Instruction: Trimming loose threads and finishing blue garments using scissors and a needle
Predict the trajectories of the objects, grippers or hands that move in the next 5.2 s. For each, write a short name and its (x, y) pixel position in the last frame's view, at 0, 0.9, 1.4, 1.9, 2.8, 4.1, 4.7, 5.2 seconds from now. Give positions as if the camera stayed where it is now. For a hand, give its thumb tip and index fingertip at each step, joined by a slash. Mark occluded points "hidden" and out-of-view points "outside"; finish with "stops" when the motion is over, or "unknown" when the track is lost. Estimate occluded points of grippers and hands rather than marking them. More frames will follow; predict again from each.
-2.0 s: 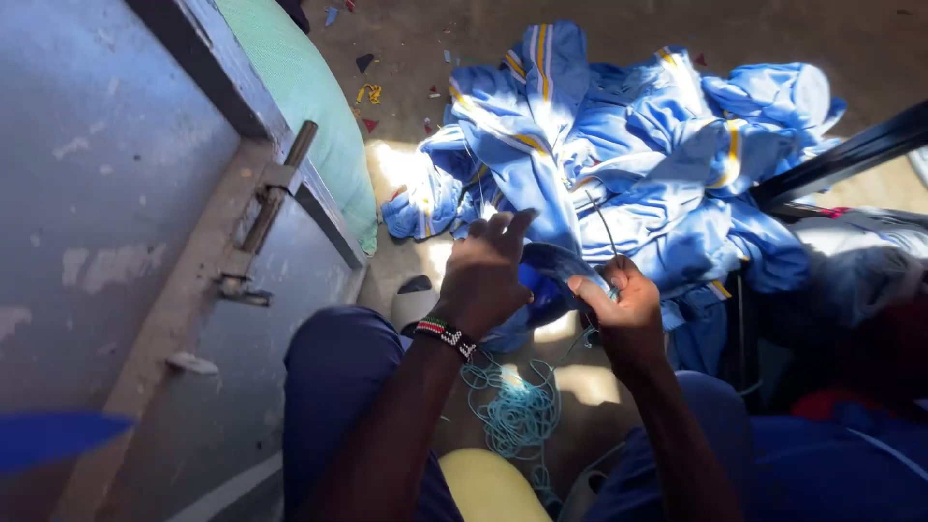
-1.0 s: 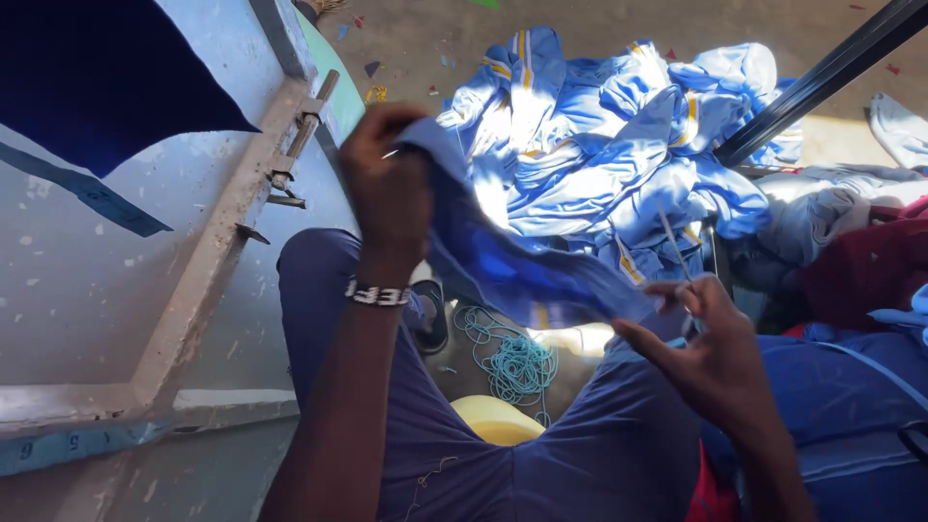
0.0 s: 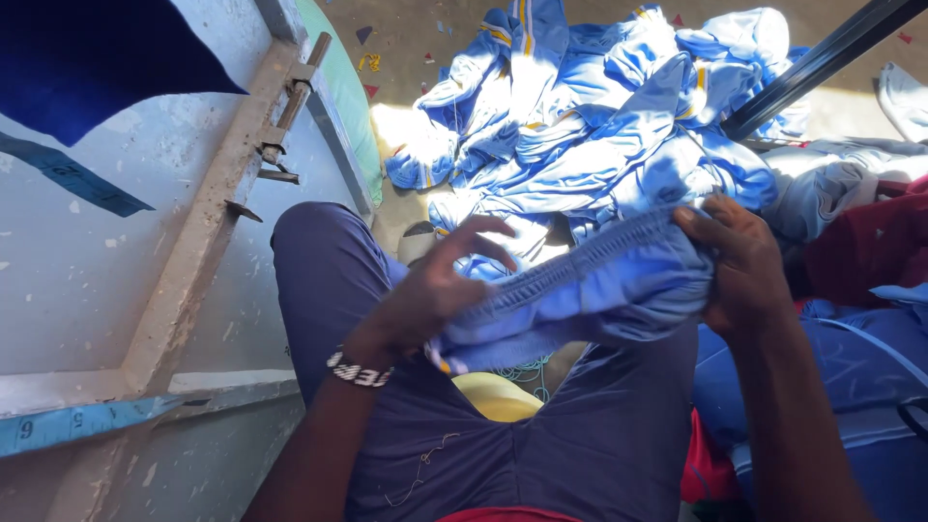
blue striped track pants: (587, 290) (532, 316) (530, 323) (522, 332) (543, 300) (563, 278) (554, 288) (555, 309)
long metal needle: (645, 191) (590, 271) hidden hidden hidden hidden hidden hidden
left hand: (473, 286)/(490, 233) (551, 295)/(569, 255) (544, 290)/(566, 256) (547, 298)/(572, 263) (537, 279)/(533, 275) (516, 232)/(488, 261) (535, 257)/(539, 240) (552, 279)/(555, 275)
right hand: (680, 216)/(716, 225) (624, 264)/(679, 293) (583, 258)/(633, 297) (530, 285)/(543, 253) (571, 235)/(558, 247) (650, 253)/(664, 265) (561, 266)/(564, 249) (561, 269)/(547, 263)

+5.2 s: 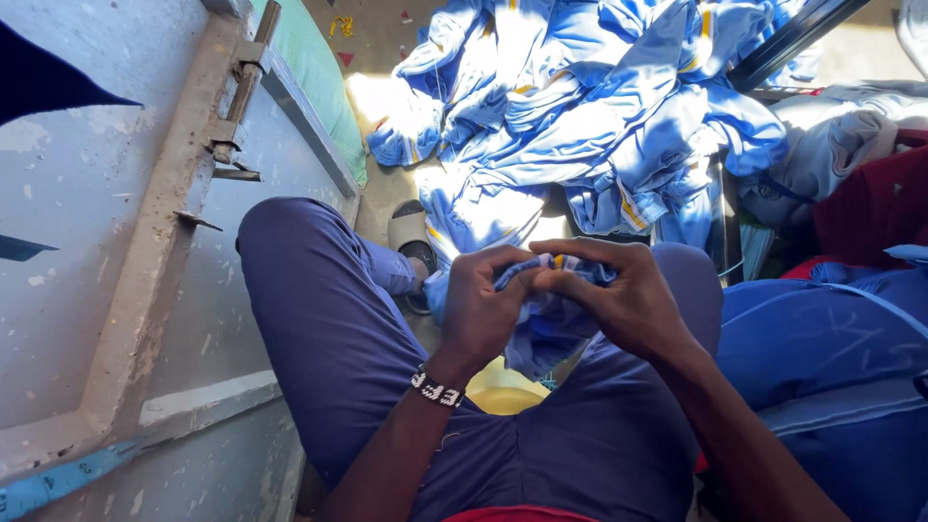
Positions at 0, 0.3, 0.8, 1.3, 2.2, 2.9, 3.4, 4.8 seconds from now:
blue striped track pants: (548, 312) (549, 300) (549, 303) (534, 269) (564, 298) (553, 303) (548, 301) (482, 257)
left hand: (544, 277)/(546, 273) (493, 292)/(513, 268) (553, 268)/(537, 298) (483, 211)/(429, 270) (539, 258)/(533, 251) (531, 280)/(533, 282) (496, 294)/(519, 276) (468, 183)/(495, 196)
right hand: (552, 268)/(537, 260) (580, 255)/(595, 257) (638, 217)/(554, 254) (629, 234)/(646, 235) (586, 228)/(608, 239) (584, 238)/(578, 227) (586, 241)/(606, 243) (549, 234)/(564, 208)

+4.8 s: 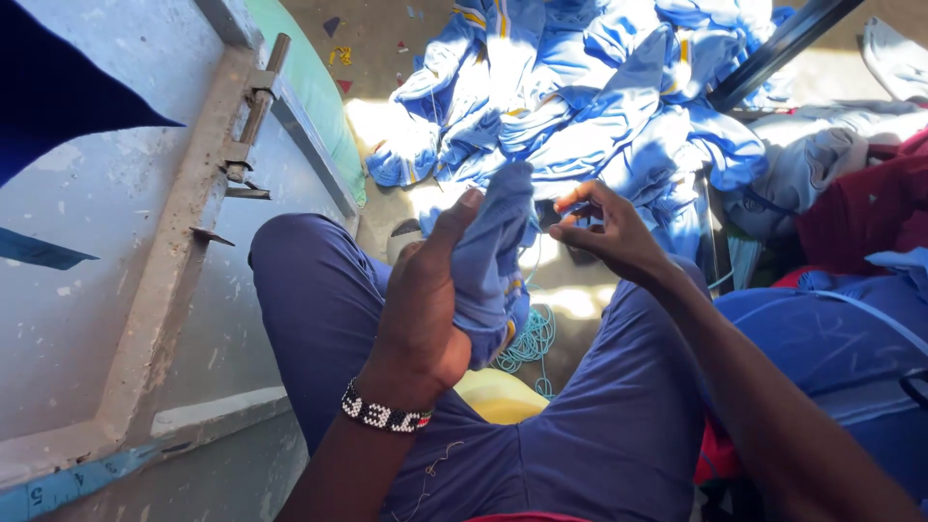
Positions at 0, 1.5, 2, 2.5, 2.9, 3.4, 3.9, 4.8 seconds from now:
blue striped track pants: (490, 261) (542, 299) (548, 333) (543, 335) (546, 319) (555, 299) (521, 270) (552, 266)
left hand: (477, 193)/(501, 205) (483, 278)/(503, 260) (553, 287)/(552, 276) (541, 293)/(546, 287) (544, 261)/(527, 302) (514, 227)/(450, 273) (375, 214)/(363, 243) (489, 245)/(498, 239)
right hand: (548, 244)/(562, 219) (579, 249)/(587, 246) (542, 287)/(541, 262) (568, 257)/(589, 265) (609, 256)/(576, 290) (648, 248)/(653, 255) (706, 238)/(717, 226) (602, 223)/(606, 218)

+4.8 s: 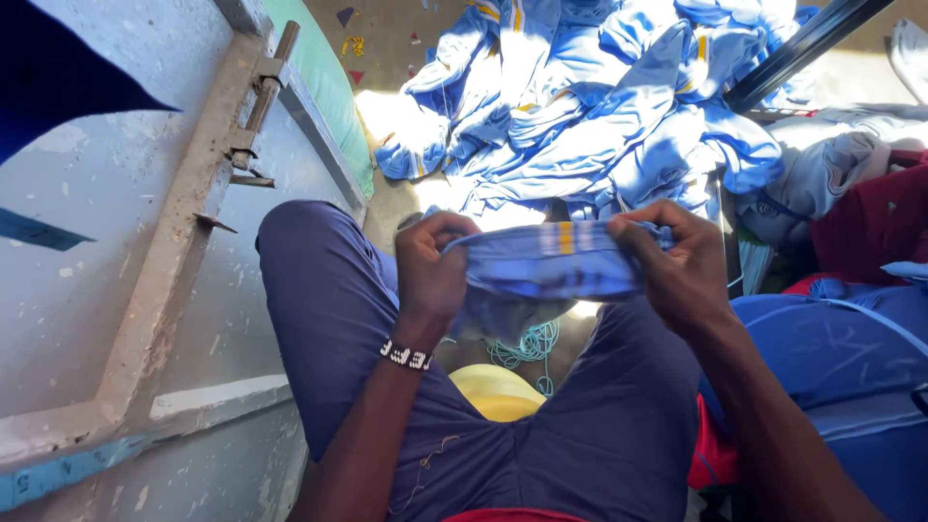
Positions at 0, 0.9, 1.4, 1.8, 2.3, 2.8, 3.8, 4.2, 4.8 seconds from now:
blue striped track pants: (548, 268) (554, 300) (556, 309) (565, 291) (548, 316) (484, 268) (553, 286) (501, 245) (535, 261)
left hand: (486, 245)/(495, 239) (546, 269)/(538, 265) (554, 270)/(552, 269) (504, 291)/(533, 277) (552, 273)/(552, 283) (471, 226)/(457, 248) (530, 229)/(507, 263) (421, 188)/(426, 189) (433, 207)/(421, 234)
right hand: (600, 227)/(604, 222) (578, 249)/(586, 247) (565, 257)/(575, 247) (584, 262)/(590, 254) (552, 254)/(558, 267) (687, 229)/(683, 232) (593, 280)/(611, 261) (596, 275)/(599, 250) (705, 268)/(721, 250)

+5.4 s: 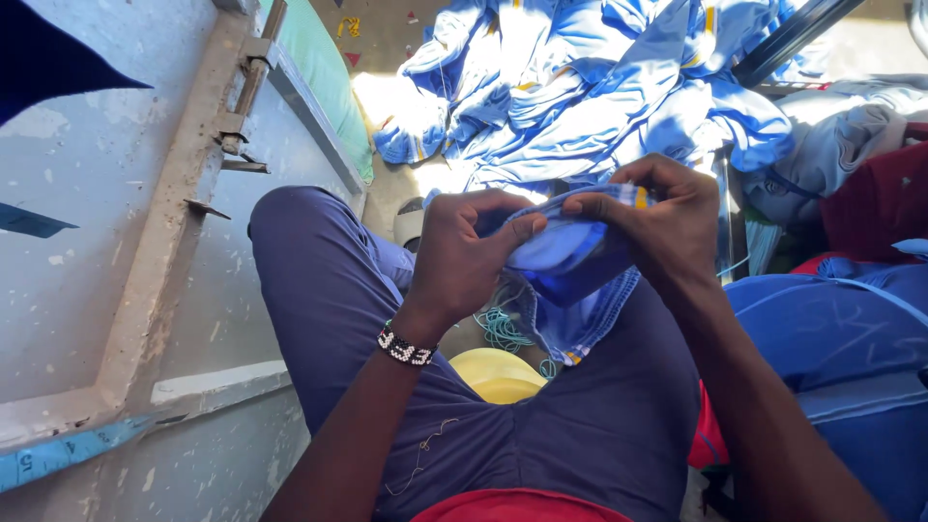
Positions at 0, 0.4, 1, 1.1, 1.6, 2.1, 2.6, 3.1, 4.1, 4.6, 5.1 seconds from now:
blue striped track pants: (573, 261) (558, 264) (558, 291) (555, 298) (570, 299) (538, 293) (557, 269) (561, 274) (531, 265) (519, 271) (516, 265)
turquoise drawstring cord: (503, 325) (503, 325) (503, 325) (503, 325) (503, 325) (503, 325) (516, 321) (693, 210) (606, 262) (599, 257) (592, 250)
left hand: (545, 221)/(540, 216) (525, 217)/(533, 202) (557, 255)/(556, 257) (545, 261)/(544, 264) (578, 254)/(569, 260) (504, 203)/(532, 224) (542, 248)/(536, 247) (509, 230)/(514, 286) (538, 220)/(543, 260) (522, 225)/(520, 263) (515, 225)/(518, 252)
right hand: (566, 205)/(603, 196) (539, 210)/(545, 184) (544, 248)/(537, 229) (540, 265)/(543, 240) (575, 248)/(586, 262) (557, 237)/(539, 235) (637, 187)/(592, 191) (752, 181)/(781, 171) outside/(856, 128) unknown

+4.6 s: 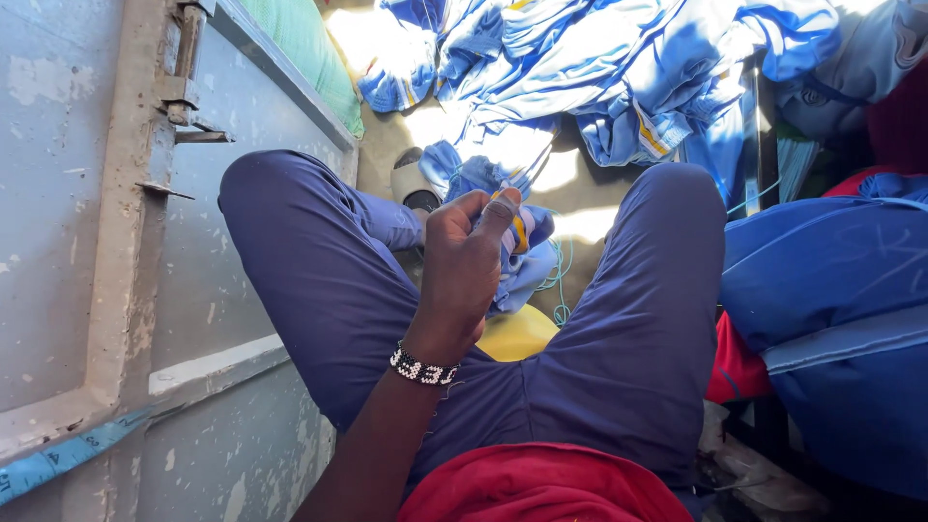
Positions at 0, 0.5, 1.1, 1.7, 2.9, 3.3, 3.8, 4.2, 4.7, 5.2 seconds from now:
blue striped track pants: (515, 244) (510, 236) (602, 207) (623, 185) (542, 174) (656, 221) (667, 251) (658, 234) stops
turquoise drawstring cord: (575, 285) (559, 288) (465, 336) (470, 332) (485, 307) (517, 313) (605, 339) (583, 320) (502, 291) (442, 293)
long metal needle: hidden hidden (744, 87) (847, 74) (876, 158) hidden hidden hidden hidden (616, 343)
black-handled scissors: hidden hidden hidden hidden hidden hidden outside outside (927, 342) (575, 344)
left hand: (515, 189)/(515, 235) (507, 190)/(513, 221) (518, 221)/(506, 180) (424, 220)/(444, 201) (311, 123)/(280, 120) (344, 90)/(324, 78) (708, 214)/(696, 222) (636, 222)/(618, 240) (515, 229)/(503, 247) (425, 195)/(412, 182)

